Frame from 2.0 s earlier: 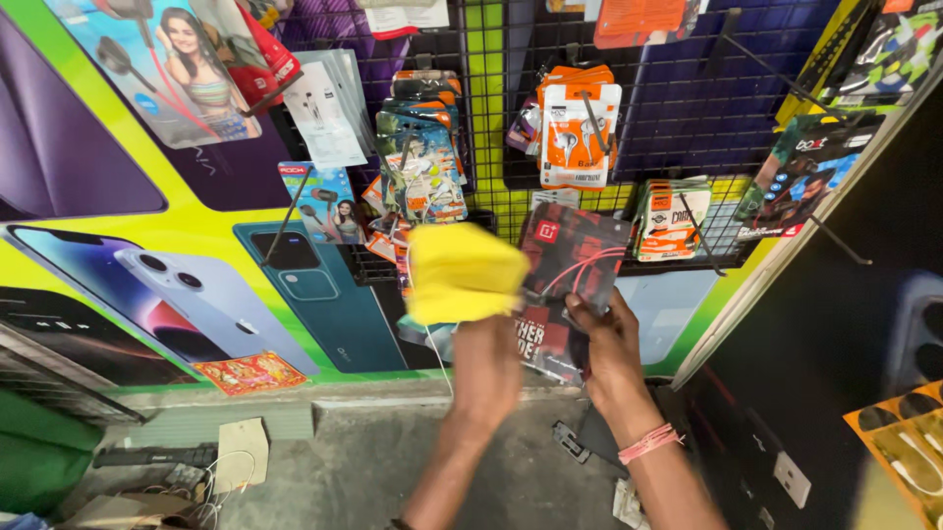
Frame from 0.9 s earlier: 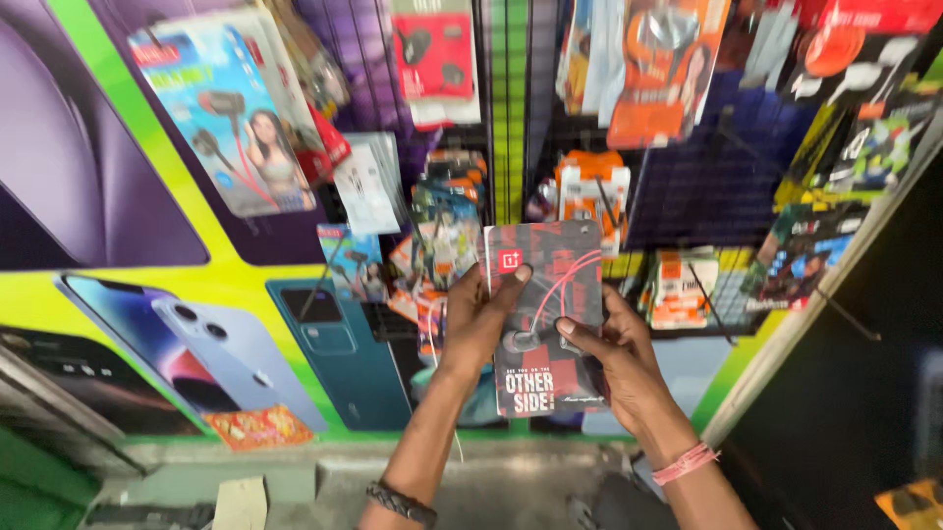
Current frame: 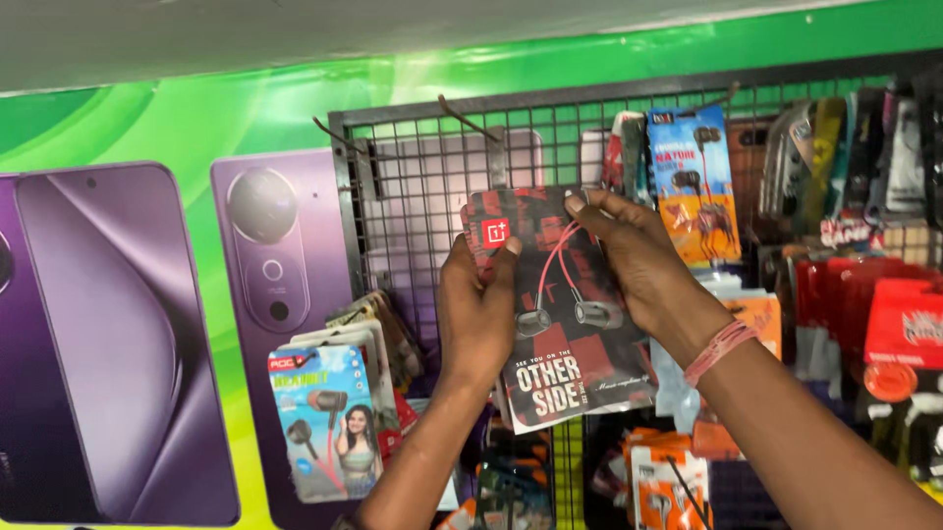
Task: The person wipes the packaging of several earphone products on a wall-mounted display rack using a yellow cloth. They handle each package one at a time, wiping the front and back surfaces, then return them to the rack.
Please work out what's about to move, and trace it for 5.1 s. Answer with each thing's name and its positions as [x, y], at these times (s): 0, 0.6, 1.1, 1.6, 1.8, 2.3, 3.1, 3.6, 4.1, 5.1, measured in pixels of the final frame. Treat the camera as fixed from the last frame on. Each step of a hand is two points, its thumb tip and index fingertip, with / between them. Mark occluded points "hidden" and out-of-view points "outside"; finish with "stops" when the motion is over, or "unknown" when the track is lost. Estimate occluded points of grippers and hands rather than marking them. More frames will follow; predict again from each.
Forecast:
yellow cloth: hidden hidden hidden [373, 106] [374, 84] [353, 200] [370, 201] [336, 157] [327, 148] [355, 201]
black OnePlus 'Other Side' earphone pack: [557, 306] [486, 205] [458, 219] [453, 206] [449, 204] [449, 210] [454, 209] [459, 226] [456, 194] [378, 254]
white JBL T-300 earphone pack: hidden hidden hidden hidden hidden [447, 298] [434, 294] [457, 324] [525, 101] [384, 185]
left hand: [513, 247]/[510, 251] [439, 148]/[451, 146] [417, 138]/[409, 151] [423, 95]/[412, 102] [425, 82]/[415, 87] [416, 96]/[418, 98] [432, 116]/[413, 127] [432, 125]/[423, 121] [433, 158]/[424, 119] [412, 106]/[404, 115]
right hand: [572, 202]/[565, 207] [509, 132]/[497, 137] [472, 154]/[467, 159] [446, 118]/[440, 124] [449, 116]/[445, 129] [449, 126]/[446, 151] [462, 135]/[449, 169] [524, 184]/[518, 198] outside/[677, 9] [462, 139]/[461, 147]

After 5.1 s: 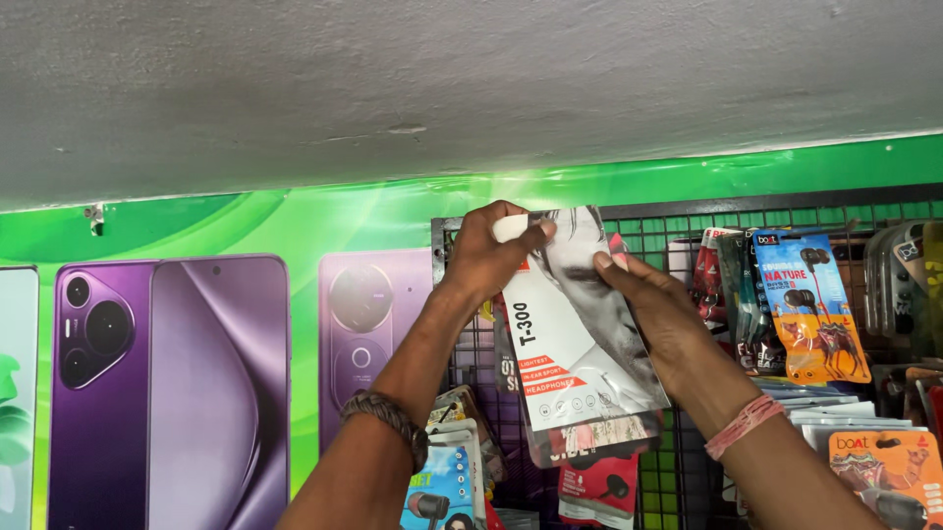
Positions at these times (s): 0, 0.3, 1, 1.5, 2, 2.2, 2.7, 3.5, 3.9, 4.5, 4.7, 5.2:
yellow cloth: [486, 309] [494, 288] [511, 245] [556, 439] [470, 302] [484, 249] [506, 283] [524, 284] [527, 301] [486, 328] [480, 343] [559, 324]
white JBL T-300 earphone pack: [578, 317] [581, 303] [590, 318] [600, 329] [550, 359] [550, 359] [550, 359] [550, 359] [550, 359] [550, 359] [550, 359] hidden
dark OnePlus pack with woman's picture: [597, 434] [599, 417] [601, 425] [624, 454] [791, 249] [669, 280] [600, 305] [623, 313] [634, 326] [588, 309] [574, 296] hidden
second black OnePlus 'Other Side' earphone pack: [582, 453] [584, 448] [589, 453] [608, 497] [608, 465] [608, 450] [608, 405] [621, 420] [636, 435] [697, 333] [707, 302] [650, 307]
left hand: [548, 229]/[536, 234] [547, 210]/[543, 213] [565, 244]/[515, 241] [574, 313]/[575, 321] [516, 261]/[502, 271] [546, 201]/[533, 212] [547, 212]/[540, 210] [536, 216]/[543, 223] [547, 235]/[539, 246] [571, 311]/[563, 290] [570, 314]/[562, 316] [590, 251]/[572, 262]
right hand: [600, 261]/[584, 262] [607, 254]/[602, 255] [611, 279]/[611, 279] [668, 336]/[666, 341] [824, 179]/[821, 207] [697, 186]/[705, 213] [609, 213]/[596, 227] [650, 230]/[640, 237] [653, 240]/[645, 250] [706, 243]/[713, 272] [720, 193]/[732, 230] [658, 202]/[670, 238]

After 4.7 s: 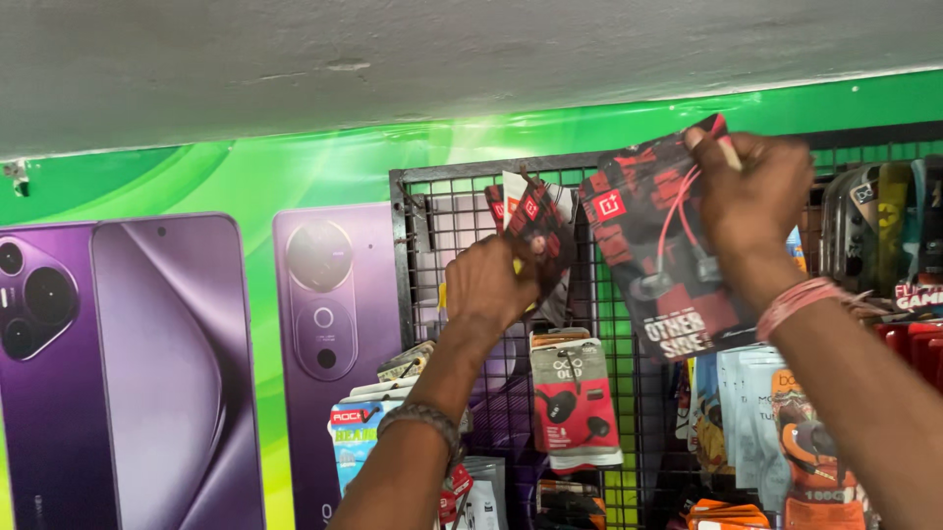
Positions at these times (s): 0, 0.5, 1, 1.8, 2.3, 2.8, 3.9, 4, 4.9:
yellow cloth: [443, 294] [522, 271] [477, 308] [419, 237] [432, 238] [503, 263] [458, 262] [478, 269] hidden
second black OnePlus 'Other Side' earphone pack: [670, 243] [613, 250] [566, 289] [580, 283] [565, 273] [554, 350] stops
red and black Rock earphone pack: hidden hidden hidden hidden [699, 191] [590, 236] [551, 249] [551, 246] [564, 300]
red and grey OUD earphone pack: [573, 397] [573, 397] [573, 397] [573, 397] [573, 397] [573, 397] [573, 397] [573, 397] [586, 415]
left hand: [536, 261]/[527, 265] [552, 192]/[535, 205] [486, 192]/[481, 209] [521, 172]/[500, 183] [517, 184]/[499, 180] [516, 152]/[496, 166] [535, 242]/[485, 203] [543, 279]/[511, 241] [561, 402]/[536, 413]
right hand: [688, 128]/[698, 167] [624, 137]/[635, 176] [568, 201]/[559, 205] [564, 189]/[591, 217] [706, 102]/[711, 144] [550, 133]/[564, 163] [594, 288]/[620, 264] [583, 356]/[602, 307] [585, 418]/[578, 396]

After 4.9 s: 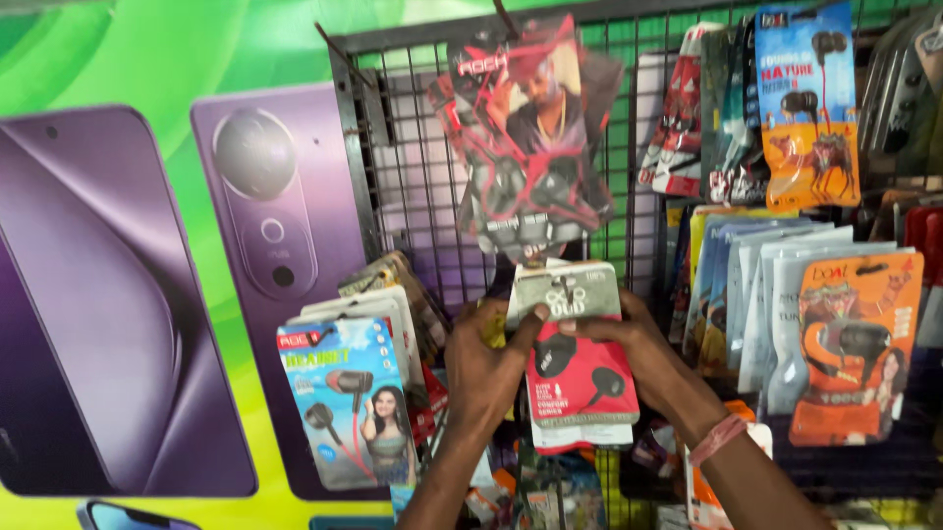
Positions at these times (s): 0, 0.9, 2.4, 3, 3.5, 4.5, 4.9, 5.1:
yellow cloth: hidden [517, 474] [503, 393] [519, 417] [533, 385] outside outside outside
red and grey OUD earphone pack: [575, 346] [604, 378] [604, 347] [617, 371] [672, 344] [624, 510] outside outside
white boAt earphone pack with man's picture: [582, 436] [629, 497] [656, 443] [666, 469] [712, 418] outside outside outside
left hand: [543, 311]/[514, 324] [556, 330]/[553, 359] [580, 292]/[567, 305] [584, 297]/[565, 326] [549, 319]/[583, 301] [545, 519]/[595, 511] outside outside
right hand: [571, 326]/[562, 302] [602, 337]/[583, 326] [595, 294]/[584, 309] [599, 306]/[587, 316] [676, 371]/[653, 322] [643, 433]/[643, 430] [615, 473]/[618, 460] [619, 490]/[623, 473]

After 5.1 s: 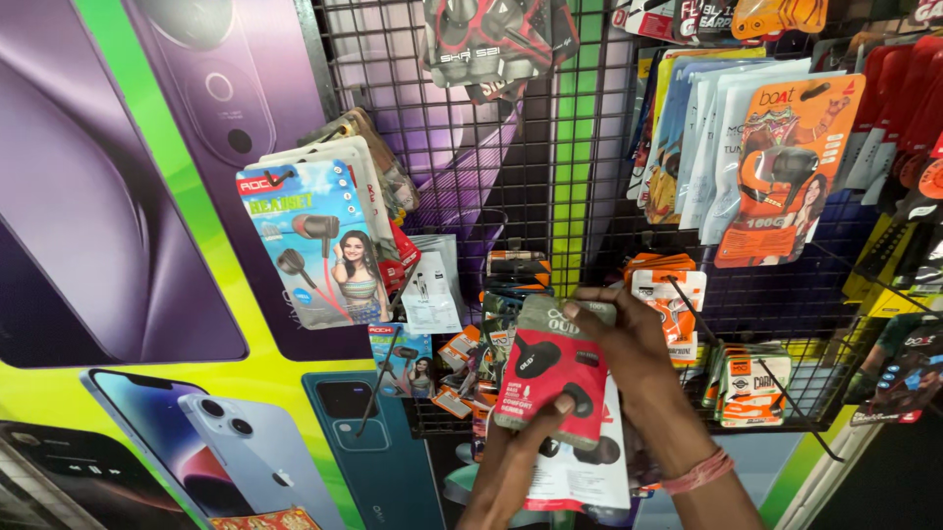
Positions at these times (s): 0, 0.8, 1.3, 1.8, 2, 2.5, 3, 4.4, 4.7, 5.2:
yellow cloth: [509, 477] [495, 419] [486, 384] [557, 327] [545, 321] [519, 387] [572, 370] [495, 408] [534, 412] [583, 385]
red and grey OUD earphone pack: [553, 371] [567, 358] [584, 370] [604, 326] [600, 334] [566, 375] [607, 382] [489, 333] [545, 370] hidden
white boAt earphone pack with man's picture: [578, 468] [593, 461] [577, 463] [593, 461] [600, 460] [585, 493] [612, 513] [643, 416] [631, 406] [651, 397]
orange boAt earphone pack: hidden hidden hidden hidden hidden hidden hidden [590, 373] [575, 366] [588, 328]
left hand: [563, 406]/[559, 380] [579, 399]/[564, 383] [544, 387]/[464, 340] [599, 389]/[591, 337] [593, 368]/[575, 318] [545, 410]/[541, 365] [581, 440]/[578, 358] [509, 367]/[479, 354] [542, 415]/[558, 388] [579, 438]/[578, 396]
right hand: [568, 311]/[574, 301] [590, 386]/[577, 379] [595, 398]/[577, 387] [598, 398]/[606, 377] [590, 396]/[601, 363] [574, 410]/[591, 380] [604, 422]/[608, 388] [650, 415]/[647, 404] [641, 410]/[622, 396] [650, 413]/[634, 390]

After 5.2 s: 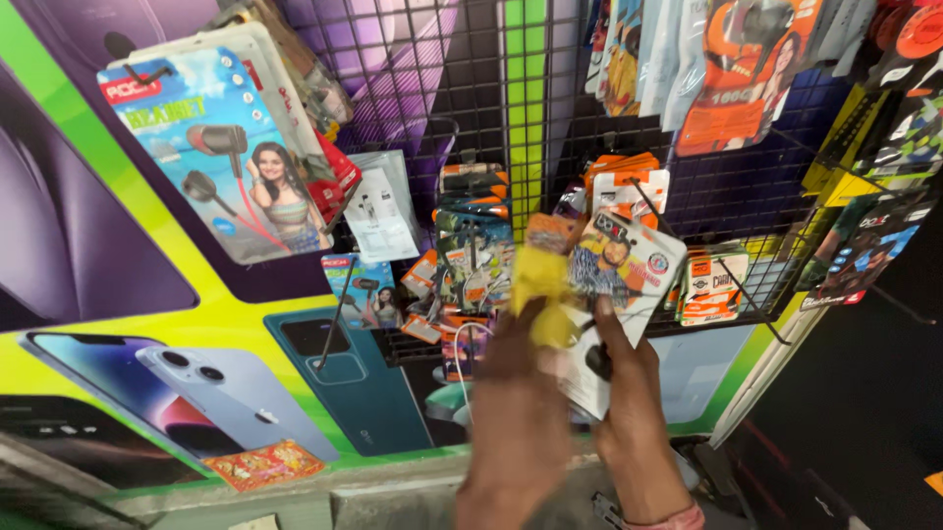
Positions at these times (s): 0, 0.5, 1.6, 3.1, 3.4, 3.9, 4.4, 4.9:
yellow cloth: [542, 294] [554, 250] [602, 294] [575, 460] [575, 458] [566, 472] [558, 484] [517, 372]
white boAt earphone pack with man's picture: [616, 302] [617, 286] [632, 328] [573, 349] [575, 349] [530, 352] [602, 451] [588, 446]
orange boAt earphone pack: [550, 236] hidden [529, 317] [619, 326] [641, 334] [635, 351] [596, 366] [605, 362]
left hand: [538, 349]/[538, 307] [565, 316]/[551, 253] [602, 366]/[605, 303] [594, 351]/[567, 344] [584, 354]/[576, 342] [522, 354]/[517, 342] [579, 365]/[587, 360] [548, 357]/[520, 340]
right hand: [614, 318]/[599, 297] [597, 309]/[597, 294] [618, 358]/[602, 336] [609, 367]/[599, 349] [624, 358]/[603, 350] [639, 347]/[629, 331] [599, 362]/[598, 345] [605, 376]/[600, 350]

